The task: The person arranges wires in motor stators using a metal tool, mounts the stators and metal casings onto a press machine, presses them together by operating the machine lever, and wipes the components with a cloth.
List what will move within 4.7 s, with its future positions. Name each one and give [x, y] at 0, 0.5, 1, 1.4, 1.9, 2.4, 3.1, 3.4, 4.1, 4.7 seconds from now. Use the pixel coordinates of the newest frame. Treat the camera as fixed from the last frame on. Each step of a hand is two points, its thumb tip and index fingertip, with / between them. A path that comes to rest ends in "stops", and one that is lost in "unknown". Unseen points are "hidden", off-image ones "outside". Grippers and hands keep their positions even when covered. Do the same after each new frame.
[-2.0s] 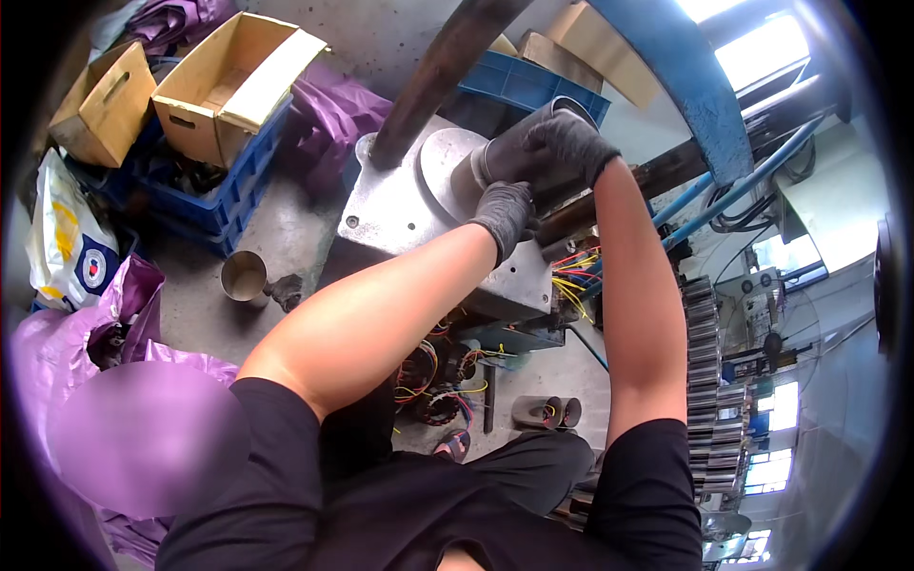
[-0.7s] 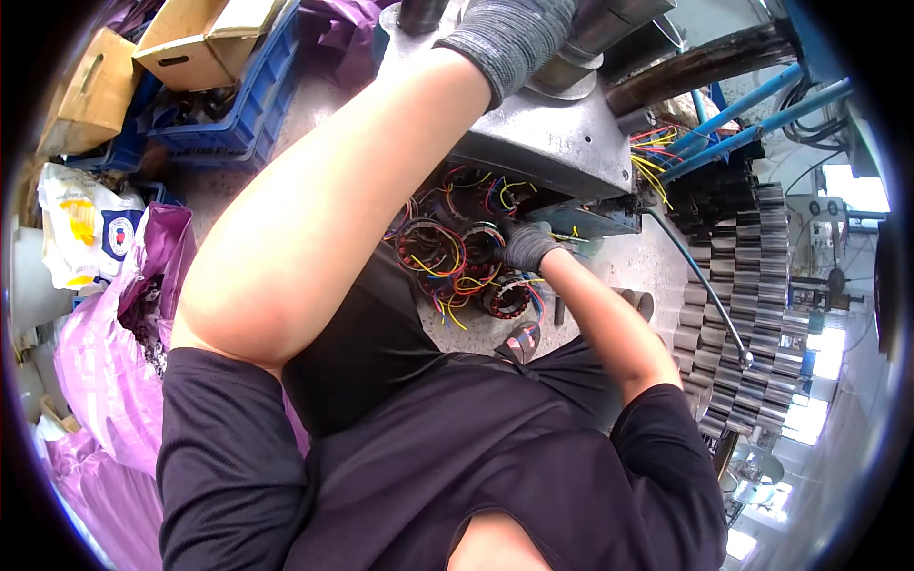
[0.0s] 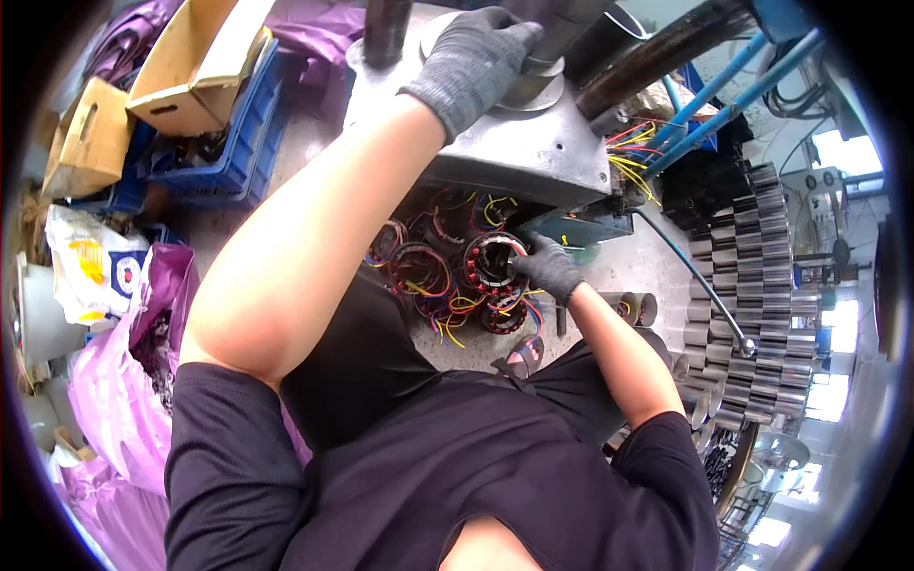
motor stator ring with coloured wires: [496, 261] [586, 202] [617, 190] [613, 189] [604, 181] [598, 185] [599, 163] [548, 120] [549, 184] [538, 225]
thin metal tool: hidden hidden hidden hidden hidden hidden hidden hidden [681, 228] [640, 249]
left hand: [538, 34]/[524, 35] [531, 105]/[528, 95] [566, 232]/[568, 204] [578, 191]/[608, 175] [591, 179]/[582, 145] [573, 177]/[573, 144] [583, 177]/[584, 118] [540, 129]/[532, 100] [527, 183]/[539, 146] [524, 220]/[537, 188]
right hand: [513, 264]/[516, 241] [598, 227]/[595, 209] [617, 217]/[618, 197] [604, 216]/[602, 196] [601, 220]/[598, 192] [595, 228]/[599, 197] [584, 220]/[607, 169] [644, 141]/[653, 137] [678, 232]/[672, 215] [618, 234]/[622, 225]

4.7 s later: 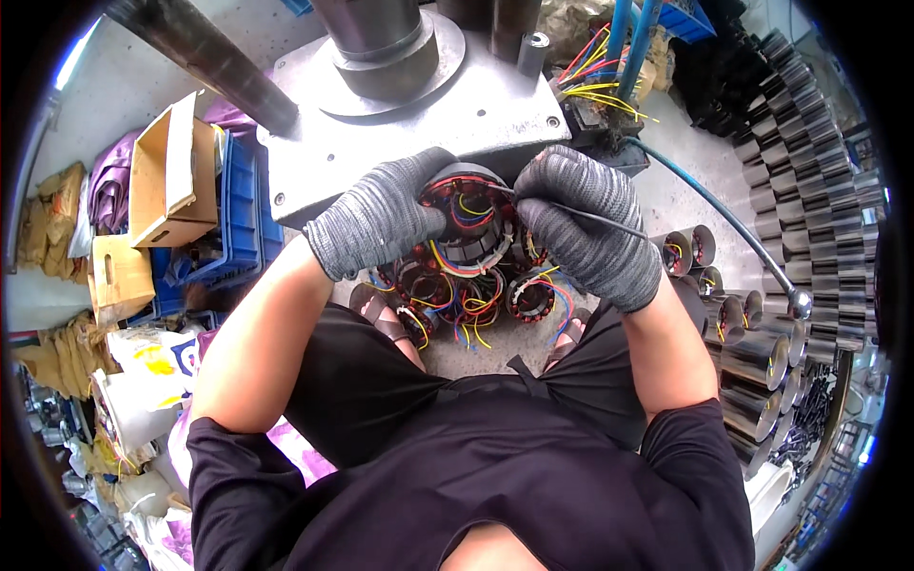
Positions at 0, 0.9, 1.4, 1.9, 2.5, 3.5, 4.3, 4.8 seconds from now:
motor stator ring with coloured wires: [464, 220] [458, 227] [460, 209] [449, 200] [448, 197] [458, 138] [419, 135] [424, 140]
thin metal tool: [571, 211] [575, 207] [588, 146] [598, 178] [568, 152] [576, 178] [551, 206] [553, 205]
left hand: [437, 225]/[453, 177] [429, 215]/[458, 171] [430, 202]/[447, 151] [435, 194]/[437, 150] [430, 196]/[437, 141] [452, 158]/[441, 118] [411, 158]/[414, 127] [411, 158]/[423, 127]
right hand: [530, 205]/[527, 191] [571, 208]/[550, 206] [573, 140]/[560, 134] [566, 178]/[561, 166] [558, 148]/[539, 132] [526, 170]/[520, 143] [541, 214]/[522, 182] [545, 212]/[529, 183]

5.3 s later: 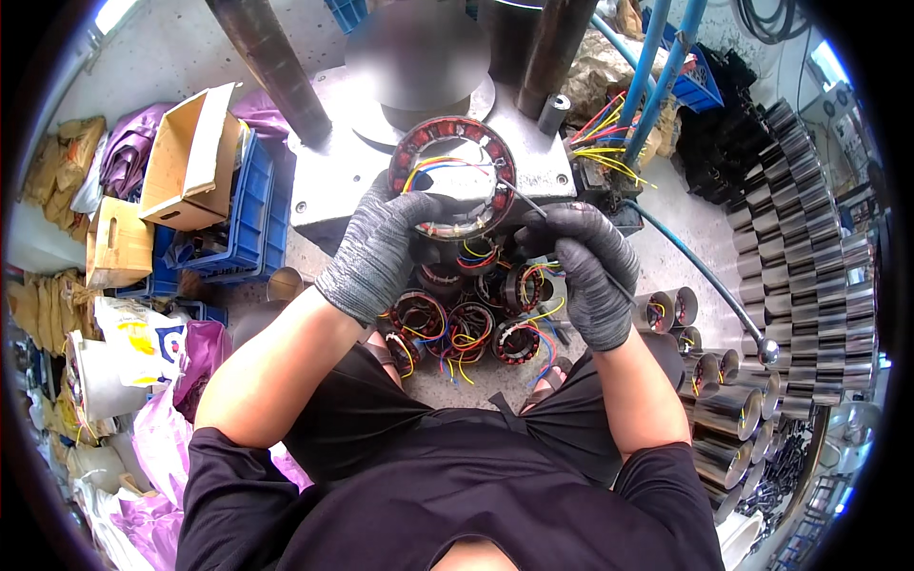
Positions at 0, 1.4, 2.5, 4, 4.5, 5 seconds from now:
motor stator ring with coloured wires: [453, 178] [458, 182] [457, 185] [506, 250] [503, 234] [509, 212]
thin metal tool: [567, 238] [565, 249] [606, 205] [600, 221] [576, 204] [584, 235]
left hand: [437, 197]/[442, 169] [439, 206]/[446, 174] [439, 210]/[433, 167] [474, 265]/[481, 217] [470, 256]/[474, 211] [495, 233]/[450, 131]
right hand: [565, 244]/[548, 222] [559, 252]/[546, 231] [612, 220]/[604, 200] [566, 215]/[563, 198] [571, 208]/[556, 198] [541, 231]/[530, 211]

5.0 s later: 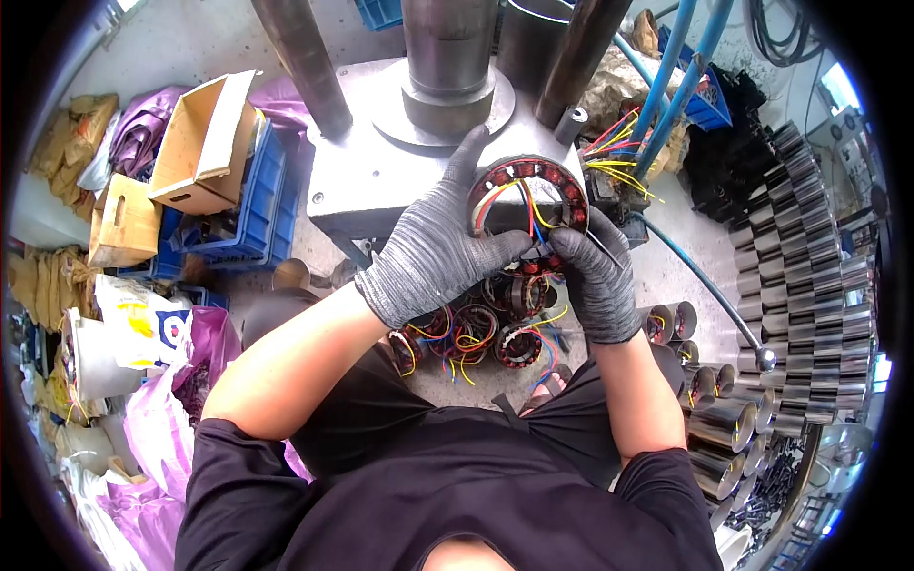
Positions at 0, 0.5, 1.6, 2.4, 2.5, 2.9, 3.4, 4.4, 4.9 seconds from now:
motor stator ring with coloured wires: [528, 216] [554, 199] [482, 140] [468, 131] [468, 131] [486, 155] [530, 201] [549, 226] [545, 219]
thin metal tool: [598, 243] [616, 240] [613, 191] [587, 236] [589, 242] [653, 223] [632, 304] [628, 296] [619, 284]
left hand: [514, 235]/[477, 134] [516, 260]/[521, 141] [490, 174]/[469, 133] [376, 124]/[473, 124] [372, 125]/[472, 123] [374, 147]/[487, 147] [443, 168]/[506, 172] [480, 180]/[517, 214] [472, 183]/[506, 209]
right hand: [558, 236]/[548, 217] [583, 223]/[573, 192] [647, 214]/[618, 180] [609, 247]/[582, 223] [603, 247]/[577, 225] [665, 237]/[645, 203] [621, 333]/[618, 307] [620, 298]/[612, 264] [608, 287]/[600, 257]

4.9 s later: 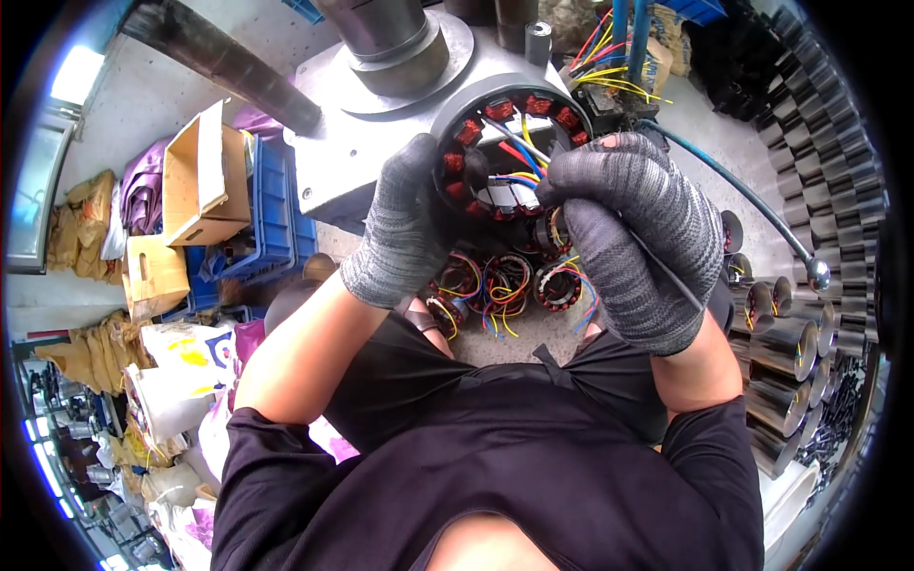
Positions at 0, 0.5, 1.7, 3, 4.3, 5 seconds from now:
motor stator ring with coloured wires: [511, 148] [498, 146] [502, 145] outside outside outside
thin metal tool: [593, 203] [641, 176] [714, 124] hidden hidden hidden
left hand: [409, 135]/[471, 150] [407, 127]/[480, 130] [419, 124]/[480, 121] [330, 40]/[301, 27] outside [354, 328]/[346, 322]
right hand: [581, 209]/[558, 174] [646, 228]/[627, 169] [715, 119]/[685, 95] [525, 254]/[522, 239] [519, 249]/[511, 228] [577, 33]/outside

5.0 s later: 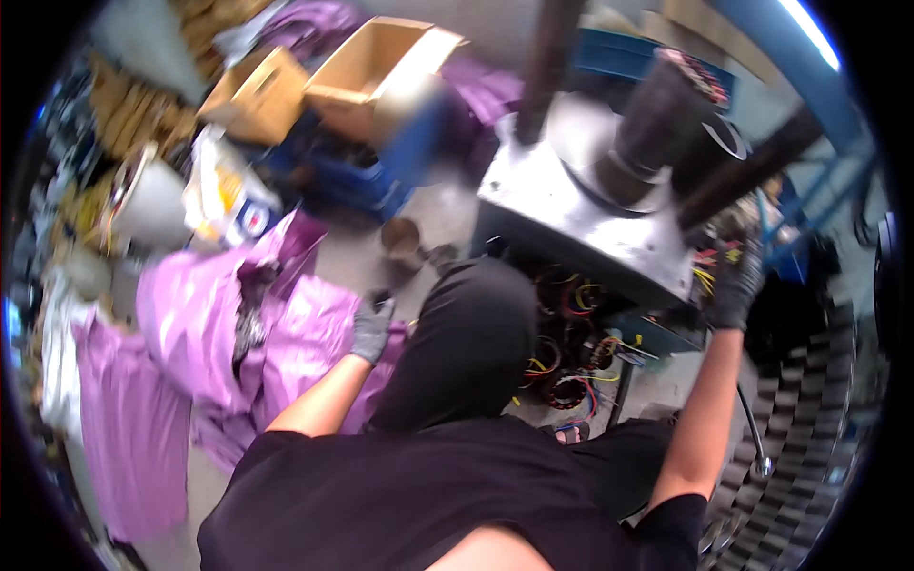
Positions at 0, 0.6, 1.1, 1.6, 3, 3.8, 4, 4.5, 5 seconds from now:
shiny steel cylindrical casing: [403, 241] [395, 244] [389, 245] [395, 125] [700, 36] [712, 48] stops
press lever with ball knob: [745, 407] [731, 383] [750, 374] [773, 346] [774, 358] [771, 374] [769, 376] [732, 389] [707, 397]
left hand: [391, 301]/[386, 290] [404, 268]/[381, 251] [385, 244]/[378, 240] [348, 166]/[346, 157] outside [720, 24]/[684, 1] [691, 26]/outside [631, 159]/[614, 112] [632, 165]/[616, 120]
right hand: [720, 244]/[743, 221] [772, 436]/[784, 417] [791, 418]/[810, 421] [822, 343]/[846, 359] [822, 353]/[831, 348] [814, 362]/[819, 353] [810, 369]/[832, 348] [714, 460]/[720, 440] [675, 466]/[684, 472]

